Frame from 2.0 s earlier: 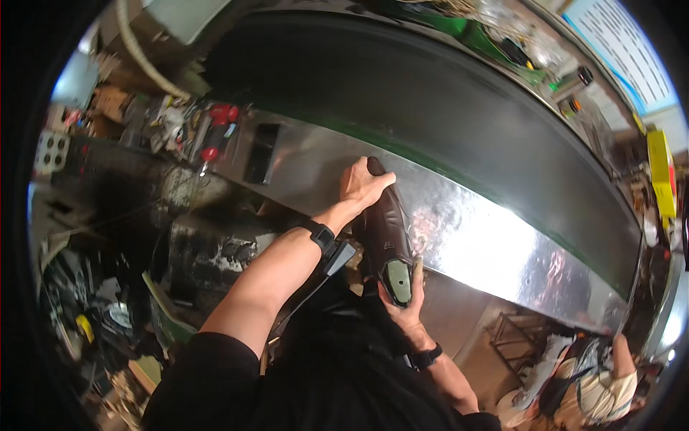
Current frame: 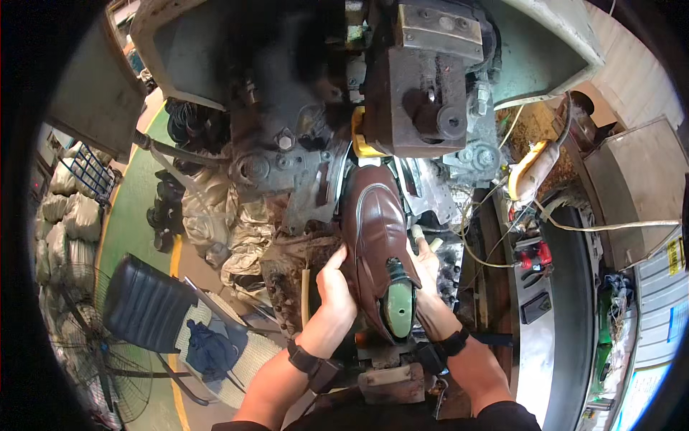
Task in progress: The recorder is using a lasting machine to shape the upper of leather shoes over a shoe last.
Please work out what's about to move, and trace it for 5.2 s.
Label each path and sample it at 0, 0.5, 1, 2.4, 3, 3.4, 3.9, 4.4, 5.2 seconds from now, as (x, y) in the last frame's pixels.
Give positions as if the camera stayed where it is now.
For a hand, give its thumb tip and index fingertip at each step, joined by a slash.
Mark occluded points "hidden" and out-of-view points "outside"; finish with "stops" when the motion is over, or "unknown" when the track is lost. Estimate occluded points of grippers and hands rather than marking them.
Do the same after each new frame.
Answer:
left hand: (341, 245)/(358, 241) (340, 241)/(357, 241) (340, 236)/(360, 236) (411, 295)/(361, 247) (399, 287)/(352, 245) (397, 287)/(350, 245) (397, 289)/(350, 247) (399, 287)/(352, 245) (409, 286)/(362, 245)
right hand: (400, 239)/(411, 227) (399, 235)/(403, 221) (404, 231)/(398, 226) (429, 296)/(431, 274) (430, 288)/(432, 271) (429, 287)/(432, 272) (429, 286)/(433, 271) (430, 282)/(433, 269) (439, 279)/(440, 267)

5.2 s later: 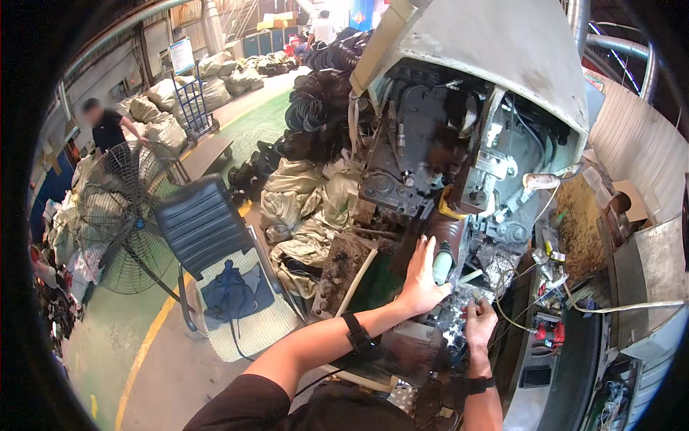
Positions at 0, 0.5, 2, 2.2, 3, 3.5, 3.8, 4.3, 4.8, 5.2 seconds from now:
brown leather shoe on green last: (442, 244) (441, 257) (487, 421) outside outside hidden hidden hidden hidden hidden
brown leather shoe upper: hidden hidden (584, 319) (584, 319) (584, 319) (584, 319) (584, 319) (585, 328) (555, 418) outside
left hand: (449, 285)/(431, 237) (418, 259)/(416, 245) (534, 389)/(534, 403) (543, 418)/(540, 429) outside outside (533, 419)/(529, 416) (564, 327)/(579, 322) (578, 320)/(583, 313) (562, 342)/(563, 334)
right hand: (470, 303)/(473, 296) (417, 294)/(477, 261) outside/(515, 423) outside/(549, 427) outside unknown

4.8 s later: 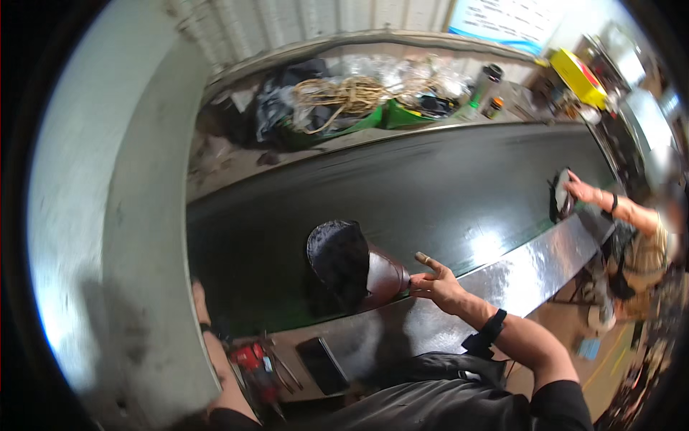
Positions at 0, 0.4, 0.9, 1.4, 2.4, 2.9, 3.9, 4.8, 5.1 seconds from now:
brown leather shoe upper: (355, 266) (418, 267) (469, 280) (502, 274) (460, 326) (450, 338) outside outside outside
green shoe last: hidden hidden (281, 272) (465, 316) (489, 345) (490, 357) outside outside outside
left hand: (199, 270)/(187, 264) (235, 268)/(225, 266) (276, 291)/(259, 276) (471, 354)/(488, 342) (418, 279)/(412, 287) (419, 308)/(405, 309) unknown
right hand: (411, 285)/(413, 258) (456, 270)/(455, 253) (497, 289)/(492, 270) (527, 293)/(517, 291) (483, 361)/(508, 319) (484, 366)/(490, 337) outside outside outside

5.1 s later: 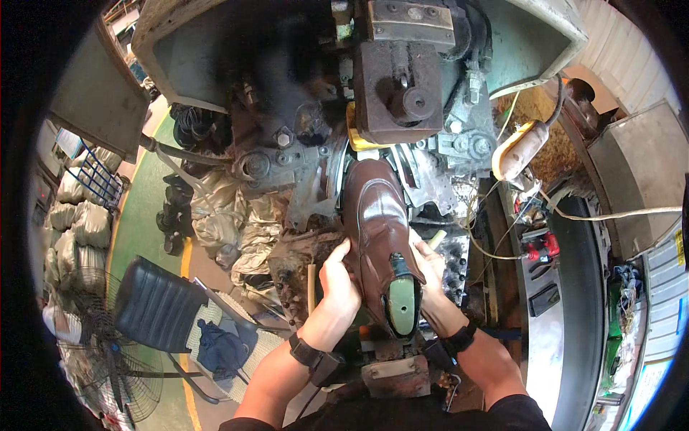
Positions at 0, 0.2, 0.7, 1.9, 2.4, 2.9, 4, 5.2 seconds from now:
brown leather shoe upper: (379, 237) (378, 236) (378, 237) (380, 225) (390, 214) (387, 204) (397, 201) (398, 211)
green shoe last: (402, 304) (399, 303) (392, 308) (390, 286) (406, 268) (399, 241) (414, 235) (413, 246)
left hand: (344, 240)/(361, 238) (345, 240)/(362, 235) (343, 235)/(362, 235) (272, 295)/(279, 298) (395, 293)/(359, 254) (411, 279)/(370, 241) (415, 278)/(377, 241) (418, 282)/(377, 246)
right hand: (406, 241)/(402, 232) (404, 238)/(401, 228) (400, 234)/(401, 224) (459, 264)/(478, 249) (464, 270)/(469, 252) (439, 279)/(440, 264) (449, 267)/(448, 259) (451, 273)/(451, 259)

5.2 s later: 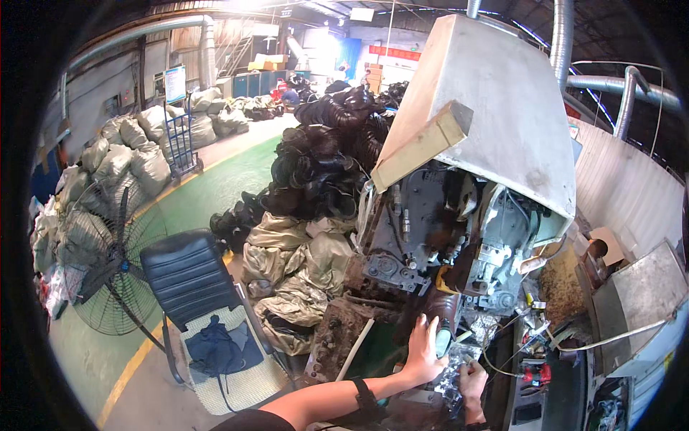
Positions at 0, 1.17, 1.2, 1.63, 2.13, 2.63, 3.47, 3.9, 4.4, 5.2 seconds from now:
brown leather shoe upper: (441, 312) (425, 340) (426, 348) outside outside outside outside hidden hidden hidden
green shoe last: (442, 340) (462, 356) (463, 370) (477, 429) outside outside outside hidden hidden hidden
left hand: (447, 354)/(433, 318) (407, 327)/(402, 311) (414, 326)/(408, 309) (485, 427)/(496, 398) (547, 428)/outside unknown
right hand: (464, 367)/(467, 357) (436, 377)/(467, 348) (436, 391)/(470, 359) outside outside outside unknown

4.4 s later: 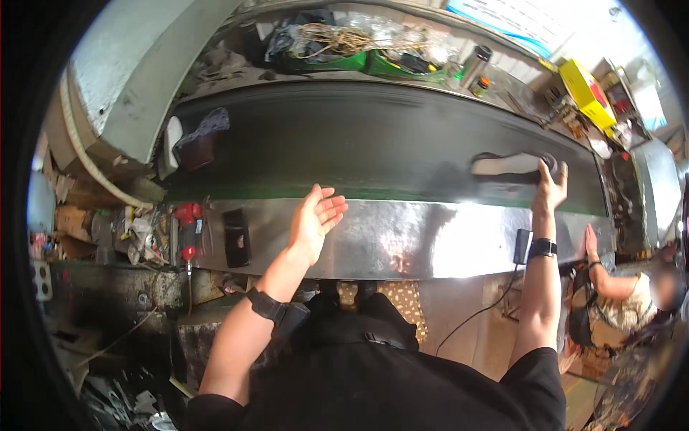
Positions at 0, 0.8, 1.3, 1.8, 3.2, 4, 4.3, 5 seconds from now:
brown leather shoe upper: (515, 167) (538, 179) (538, 179) hidden hidden hidden hidden hidden
green shoe last: (508, 165) (539, 179) (539, 179) hidden hidden hidden hidden hidden
brown leather shoe upper: (200, 141) (200, 141) (200, 141) (345, 209) (430, 227) (364, 257) (361, 255) (291, 284)
green shoe last: (169, 148) (169, 148) (169, 148) (169, 148) (169, 148) (394, 295) (392, 300) (370, 328)
left hand: (322, 181)/(341, 189) (290, 172)/(337, 162) (261, 158)/(241, 129) (228, 128)/(219, 120) (366, 237)/(373, 232) (344, 204)/(336, 214) (350, 215)/(333, 213) (196, 349)/(189, 346)
right hand: (542, 163)/(560, 161) (368, 168)/(386, 139) (383, 195)/(386, 159) (347, 202)/(367, 192) (454, 256)/(459, 238) (391, 308)/(412, 267) (387, 309)/(400, 276) (263, 356)/(252, 325)

